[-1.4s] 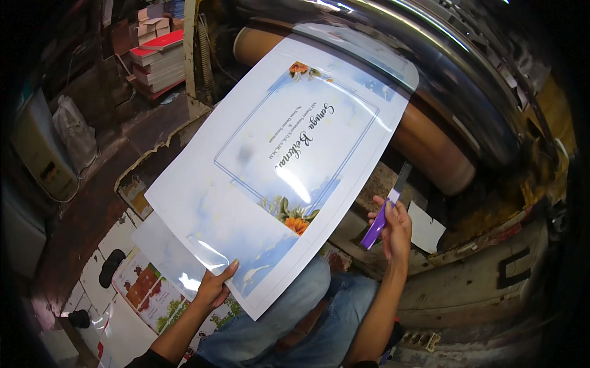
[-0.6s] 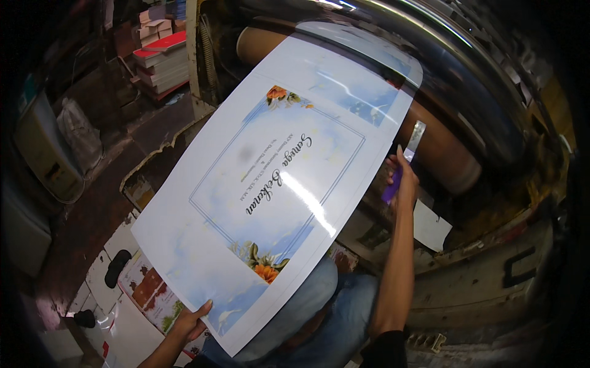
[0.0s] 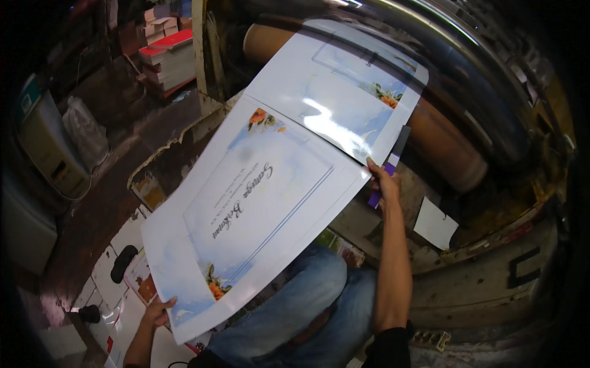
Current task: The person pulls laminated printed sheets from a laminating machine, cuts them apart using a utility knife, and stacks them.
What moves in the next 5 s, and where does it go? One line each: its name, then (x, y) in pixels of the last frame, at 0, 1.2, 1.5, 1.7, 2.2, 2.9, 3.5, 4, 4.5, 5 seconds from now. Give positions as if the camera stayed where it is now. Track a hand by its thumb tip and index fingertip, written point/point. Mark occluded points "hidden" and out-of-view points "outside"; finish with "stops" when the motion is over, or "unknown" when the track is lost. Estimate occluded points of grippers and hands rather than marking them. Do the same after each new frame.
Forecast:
purple-handled utility knife: (391, 166) (355, 204) (311, 221) (285, 244) (380, 210) (428, 136) (412, 122) (380, 155) (371, 166) (359, 194)
laminated floral printed sheet: (242, 207) (224, 214) (183, 233) (183, 233) (183, 233) (183, 233) (183, 233) (183, 233) (183, 233) hidden
laminated floral printed sheet: (341, 92) (339, 115) (344, 136) (331, 137) (298, 148) (301, 157) (290, 174) (250, 217) (218, 237) (218, 217)
laminated floral printed sheet: hidden hidden hidden hidden hidden (382, 53) (367, 61) (345, 96) (347, 101) (327, 113)
left hand: (176, 300)/(178, 289) (220, 295)/(187, 267) (243, 262)/(237, 240) (242, 217)/(282, 215) (243, 221)/(232, 207) (240, 252)/(228, 239) (226, 270)/(217, 257) (184, 292)/(183, 279) (173, 295)/(169, 286) (185, 262)/(175, 259)
right hand: (371, 160)/(373, 167) (328, 217)/(325, 223) (303, 238)/(302, 239) (295, 255)/(294, 248) (384, 220)/(373, 212) (428, 126)/(423, 133) (418, 127)/(421, 104) (382, 163)/(376, 147) (359, 172)/(361, 168) (342, 201)/(343, 191)

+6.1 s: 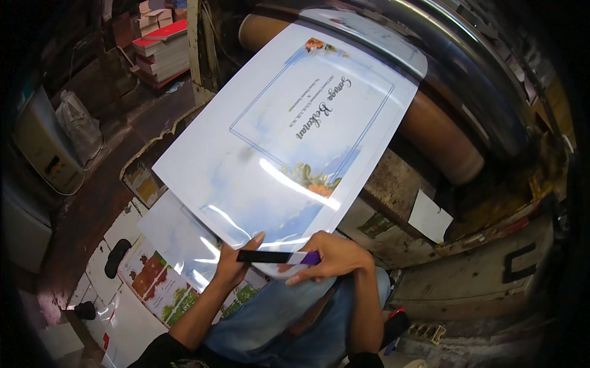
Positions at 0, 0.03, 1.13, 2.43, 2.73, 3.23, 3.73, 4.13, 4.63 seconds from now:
purple-handled utility knife: (280, 258) (278, 260) (413, 132) (343, 173) (332, 194) (323, 232) (344, 204) (506, 101) (491, 40)
laminated floral printed sheet: (295, 147) (295, 148) (319, 120) (190, 230) (201, 227) (190, 218) stops
laminated floral printed sheet: hidden hidden (399, 14) (305, 103) (298, 117) (315, 128) outside hidden hidden
left hand: (262, 237)/(252, 223) (259, 238)/(248, 224) (222, 287)/(218, 272) (180, 275)/(177, 270) (195, 270)/(177, 266) (227, 288)/(187, 264) (285, 199)/(281, 189) (270, 234)/(253, 208) (296, 175)/(270, 168)
right hand: (293, 279)/(287, 268) (292, 280)/(284, 268) (403, 132)/(403, 133) (328, 186)/(328, 181) (325, 209)/(324, 202) (323, 252)/(321, 243) (367, 240)/(361, 237) (505, 81)/(486, 75) (490, 25)/(483, 29)

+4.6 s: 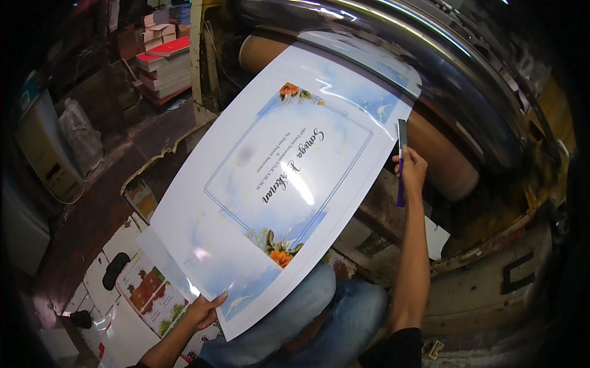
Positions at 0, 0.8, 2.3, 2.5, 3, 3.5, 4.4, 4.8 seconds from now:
purple-handled utility knife: (402, 161) (402, 94) (259, 282) (250, 292) (244, 293) (316, 263) (316, 229) (305, 220)
laminated floral printed sheet: (269, 189) (367, 52) (199, 292) (196, 304) (196, 304) (196, 304) hidden hidden
laminated floral printed sheet: (355, 83) (367, 56) (248, 244) (241, 253) (232, 273) (219, 298) (219, 299) (223, 287)
laminated floral printed sheet: hidden hidden hidden hidden hidden (289, 183) (289, 174) (271, 197)
left hand: (222, 296)/(220, 283) (249, 251)/(247, 246) (209, 311)/(185, 295) (219, 310)/(201, 291) (228, 286)/(227, 278) (220, 296)/(218, 288) (209, 314)/(210, 307) (198, 324)/(195, 317)
right hand: (404, 146)/(399, 146) (405, 98)/(400, 86) (255, 289)/(256, 285) (249, 298)/(251, 294) (250, 298)/(250, 294) (319, 255)/(318, 250) (319, 233)/(317, 227) (303, 226)/(302, 221)

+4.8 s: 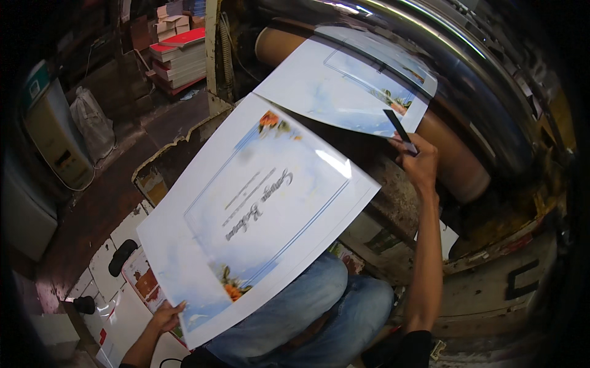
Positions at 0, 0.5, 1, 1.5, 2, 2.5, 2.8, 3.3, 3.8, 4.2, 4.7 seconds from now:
purple-handled utility knife: (401, 132) (408, 168) (380, 195) (317, 180) (283, 187) (422, 275) (367, 354) (404, 358) (437, 202) (407, 195) (395, 182)
laminated floral printed sheet: (247, 213) (223, 214) (231, 210) (241, 197) (241, 197) (241, 197) hidden hidden hidden hidden hidden
laminated floral printed sheet: (350, 87) (365, 95) (357, 113) (329, 115) (301, 117) (268, 130) (257, 140) (240, 156) (242, 186) (248, 205) (235, 220)
laminated floral printed sheet: hidden hidden hidden hidden hidden hidden hidden (358, 68) (365, 73) (366, 81) (357, 94)
left hand: (182, 305)/(182, 293) (182, 272)/(180, 266) (204, 272)/(174, 248) (223, 260)/(207, 235) (238, 185)/(241, 176) (197, 208)/(204, 203) (181, 217)/(188, 213) (165, 247)/(174, 241) (167, 283)/(173, 276) (165, 304)/(172, 299) (158, 319)/(166, 315)
right hand: (397, 142)/(396, 135) (390, 171)/(390, 169) (363, 200)/(365, 203) (308, 205)/(311, 207) (288, 203)/(287, 195) (416, 283)/(416, 285) (369, 359)/(377, 354) (400, 356)/(401, 353) (445, 190)/(440, 184) (416, 177)/(407, 178) (400, 188)/(398, 185)

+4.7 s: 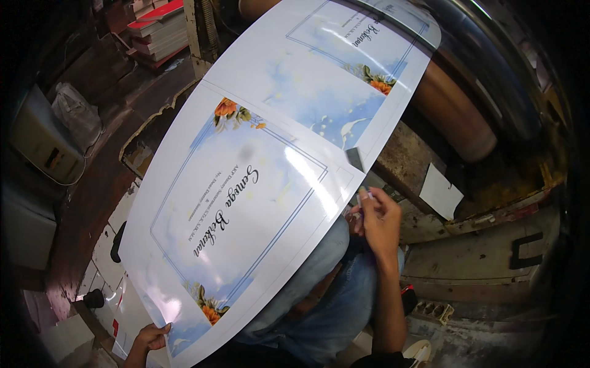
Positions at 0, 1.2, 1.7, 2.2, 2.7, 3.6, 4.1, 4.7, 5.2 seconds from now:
purple-handled utility knife: (360, 184) (405, 178) outside (488, 47) (481, 71) (299, 200) (278, 235) (229, 256) (289, 300)
laminated floral printed sheet: (221, 225) (176, 205) (114, 152) hidden hidden hidden hidden hidden hidden
laminated floral printed sheet: (327, 78) hidden outside hidden (371, 12) (162, 238) (171, 224) (171, 301) (171, 301)
laminated floral printed sheet: hidden hidden hidden outside outside (242, 105) (237, 121) (236, 164) (218, 151)
left hand: (166, 326)/(173, 321) (145, 270)/(147, 268) (152, 216)/(192, 196) (260, 167)/(246, 163) (232, 275)/(231, 254) (148, 292)/(148, 284) (177, 273)/(155, 261) (183, 247)/(201, 233) (168, 222)/(174, 214)
right hand: (366, 191)/(366, 186) (443, 201)/(416, 125) (387, 360)/(358, 317) (485, 32)/(476, 36) (464, 44)/(459, 56) (273, 190)/(282, 192) (249, 230)/(255, 229) (209, 290)/(213, 282) (289, 317)/(284, 315)

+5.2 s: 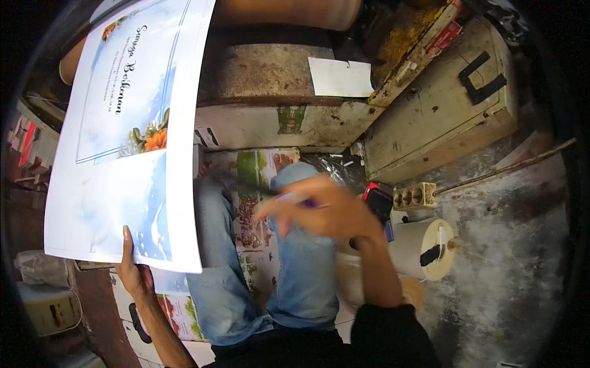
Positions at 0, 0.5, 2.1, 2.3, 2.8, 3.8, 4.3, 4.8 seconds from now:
purple-handled utility knife: (272, 195) (386, 233) (214, 112) (219, 179) outside outside (397, 359) (417, 350)
laminated floral printed sheet: (129, 138) (134, 157) (170, 239) (170, 288) (169, 295) outside outside hidden
laminated floral printed sheet: hidden hidden (147, 68) (136, 139) (141, 357) (193, 363) (210, 364) (201, 357)
left hand: (128, 235)/(130, 225) (131, 261)/(131, 250) (186, 353)/(179, 343) (184, 367)/(176, 359) (184, 346)/(183, 340) outside outside outside
right hand: (286, 211)/(281, 218) (374, 226)/(373, 221) (244, 108)/(219, 102) (236, 187)/(219, 179) outside outside (398, 360)/(400, 356) (409, 357)/(412, 352)

